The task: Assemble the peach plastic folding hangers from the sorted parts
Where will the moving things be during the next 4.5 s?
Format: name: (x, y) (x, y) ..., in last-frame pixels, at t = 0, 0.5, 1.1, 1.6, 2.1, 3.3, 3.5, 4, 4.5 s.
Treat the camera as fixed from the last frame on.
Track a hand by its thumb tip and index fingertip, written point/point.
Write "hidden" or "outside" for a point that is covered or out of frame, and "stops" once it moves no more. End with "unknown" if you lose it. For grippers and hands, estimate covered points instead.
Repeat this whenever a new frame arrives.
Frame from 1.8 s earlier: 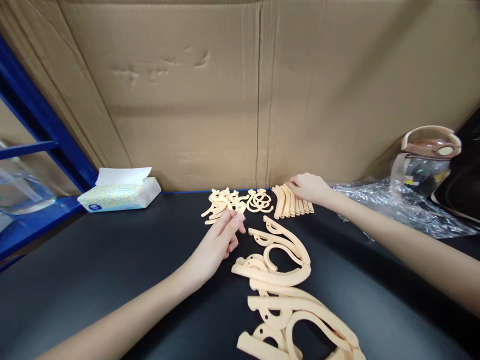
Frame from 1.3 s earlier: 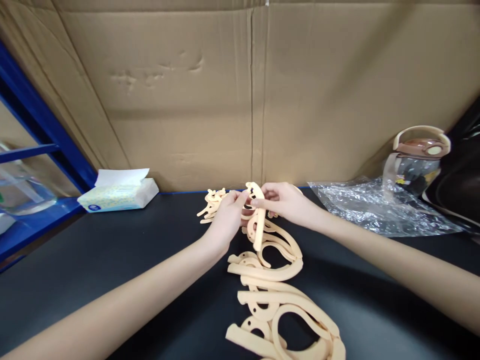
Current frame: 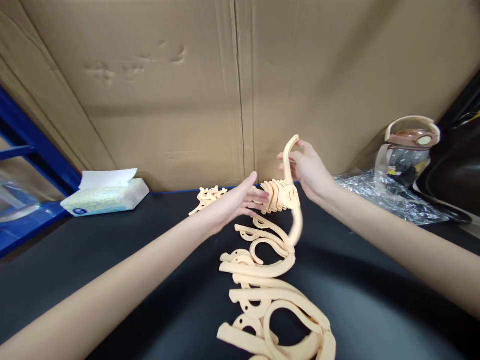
peach folding hanger: (293, 195) (267, 195) (257, 198) (274, 202) (294, 167) hidden hidden hidden hidden
peach folding hanger: (270, 248) (270, 248) (270, 248) (270, 248) (270, 248) (269, 242) (269, 230) (288, 211) (304, 195)
peach hanger end piece: hidden (227, 208) hidden hidden (204, 196) hidden hidden hidden hidden
peach hanger end piece: hidden hidden hidden hidden hidden hidden hidden (234, 194) (222, 188)
left hand: (257, 174)/(267, 198) (246, 183)/(249, 189) (247, 180)/(245, 191) (247, 179)/(244, 196) (210, 186)/(207, 191) (250, 224)/(246, 228) (255, 204)/(251, 218) (240, 161)/(239, 182) (224, 175)/(219, 189)
right hand: (286, 155)/(291, 141) (262, 180)/(262, 181) (249, 190)/(246, 184) (264, 185)/(264, 196) (289, 167)/(290, 167) (270, 229)/(273, 231) (265, 213)/(268, 212) (263, 174)/(263, 175) (268, 170)/(268, 181)

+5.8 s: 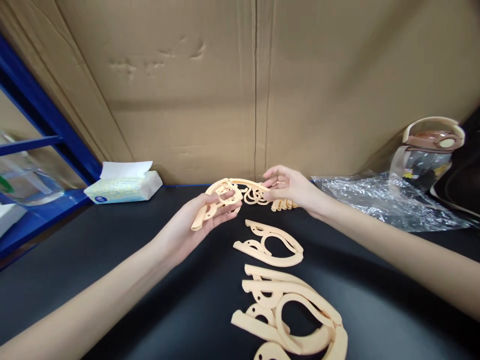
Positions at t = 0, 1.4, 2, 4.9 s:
peach folding hanger: (227, 192) (223, 203) (259, 190) hidden
peach curved hanger arm: (251, 184) (296, 176) (300, 184) (303, 188)
left hand: (221, 198)/(232, 192) (233, 208)/(232, 225) (270, 198)/(271, 200) unknown
right hand: (266, 196)/(268, 178) (301, 176)/(299, 173) (297, 183)/(297, 181) (298, 184)/(299, 184)

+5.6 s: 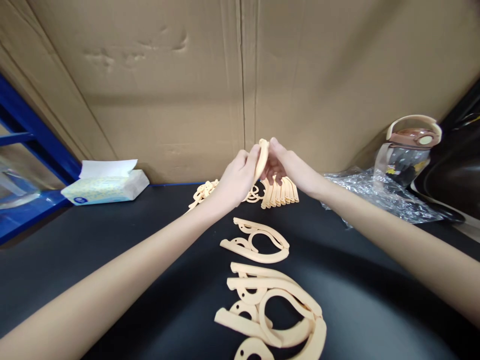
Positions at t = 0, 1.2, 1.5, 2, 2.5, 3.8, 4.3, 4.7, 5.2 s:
peach folding hanger: (261, 162) (264, 163) (263, 168) (315, 186) (274, 174) (251, 176) (276, 182) (294, 161) (289, 176)
peach hanger hook: hidden hidden (259, 178) (250, 176) (241, 191) hidden hidden hidden hidden
peach hanger end piece: hidden hidden hidden hidden hidden (231, 192) (247, 173) (197, 185) (200, 194)
left hand: (256, 143)/(255, 169) (257, 158)/(254, 176) (262, 162)/(263, 179) (256, 176)/(255, 180) (243, 184)/(239, 180) (244, 173)/(245, 182) (252, 167)/(248, 183) (205, 181)/(203, 185) (211, 189)/(208, 191)
right hand: (271, 138)/(257, 172) (282, 163)/(275, 167) (278, 165)/(273, 171) (286, 151)/(279, 160) (290, 148)/(294, 148) (259, 178)/(265, 181) (271, 168)/(266, 179) (292, 162)/(290, 161) (303, 182)/(303, 185)

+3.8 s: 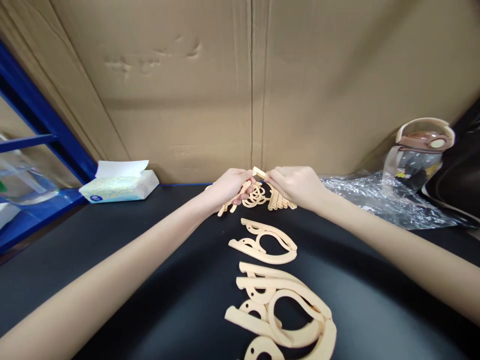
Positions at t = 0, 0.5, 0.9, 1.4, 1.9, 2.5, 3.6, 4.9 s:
peach folding hanger: (259, 177) (284, 183) (302, 163) (296, 178) (301, 190) (297, 192) hidden hidden
peach folding hanger: (266, 243) (266, 243) (266, 243) (266, 243) (266, 243) (266, 243) (272, 215) (322, 182)
peach hanger end piece: (240, 192) (257, 174) (207, 185) (210, 194) hidden hidden hidden hidden
peach hanger end piece: hidden hidden hidden hidden hidden hidden (257, 202) (214, 175)
left hand: (253, 174)/(255, 183) (261, 168)/(257, 184) (214, 181)/(212, 185) (221, 189)/(217, 191) (240, 237)/(251, 228) (196, 205)/(195, 206) (252, 204)/(250, 206) (219, 165)/(217, 180)
right hand: (268, 179)/(274, 183) (279, 170)/(274, 180) (300, 163)/(298, 162) (311, 184)/(310, 186) (307, 192)/(305, 194) (304, 197)/(296, 198) (269, 215)/(274, 219) (293, 152)/(287, 160)

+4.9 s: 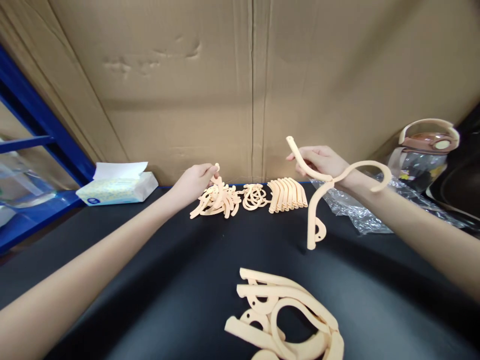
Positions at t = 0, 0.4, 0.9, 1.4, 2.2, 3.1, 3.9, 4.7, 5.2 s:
peach folding hanger: (326, 185) (286, 196) (228, 211) (222, 218) (222, 235) (217, 241) (217, 241) (216, 234) (269, 166)
peach curved hanger arm: hidden hidden (255, 189) (252, 201) (297, 178) (309, 187) (302, 189) (301, 193) hidden
left hand: (219, 167)/(217, 183) (227, 164)/(246, 191) (221, 218)/(232, 203) (221, 233)/(239, 226) (235, 248)/(245, 226) (234, 208)/(242, 229) (231, 208)/(243, 230) (227, 193)/(231, 214) (251, 152)/(248, 171)
right hand: (295, 153)/(289, 162) (299, 148)/(303, 149) (266, 193)/(277, 194) (259, 205)/(257, 201) (290, 169)/(287, 178) (303, 177)/(307, 187) (298, 175)/(298, 179) (292, 168)/(293, 172) (280, 165)/(285, 181)

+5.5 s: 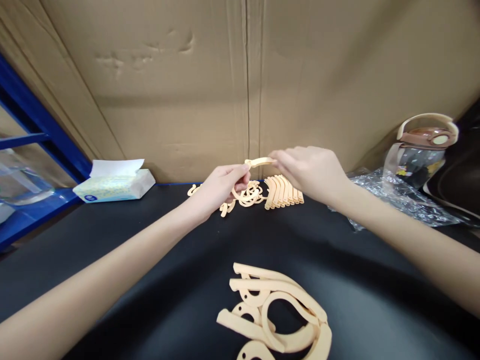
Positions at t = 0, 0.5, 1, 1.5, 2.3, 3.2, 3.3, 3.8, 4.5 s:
peach folding hanger: (263, 164) (318, 192) (286, 191) (261, 190) (285, 203) (278, 186) (279, 188) hidden hidden
peach folding hanger: (283, 301) (283, 301) (283, 301) (283, 301) (283, 301) (283, 301) (284, 302) (277, 296) (273, 275)
peach hanger hook: (240, 185) (252, 178) hidden hidden hidden hidden hidden hidden hidden
left hand: (253, 165)/(245, 184) (256, 173)/(251, 189) (271, 173)/(282, 198) (253, 178)/(259, 186) (262, 180)/(260, 197) (259, 290)/(256, 261) (259, 313)/(257, 281) (245, 276)/(243, 266) (242, 238)/(238, 236)
right hand: (277, 164)/(273, 164) (285, 162)/(281, 170) (288, 159)/(288, 150) (263, 181)/(263, 175) (271, 184)/(275, 199) (282, 188)/(278, 189) (282, 188)/(278, 191) (256, 259)/(263, 246) (254, 245)/(244, 236)

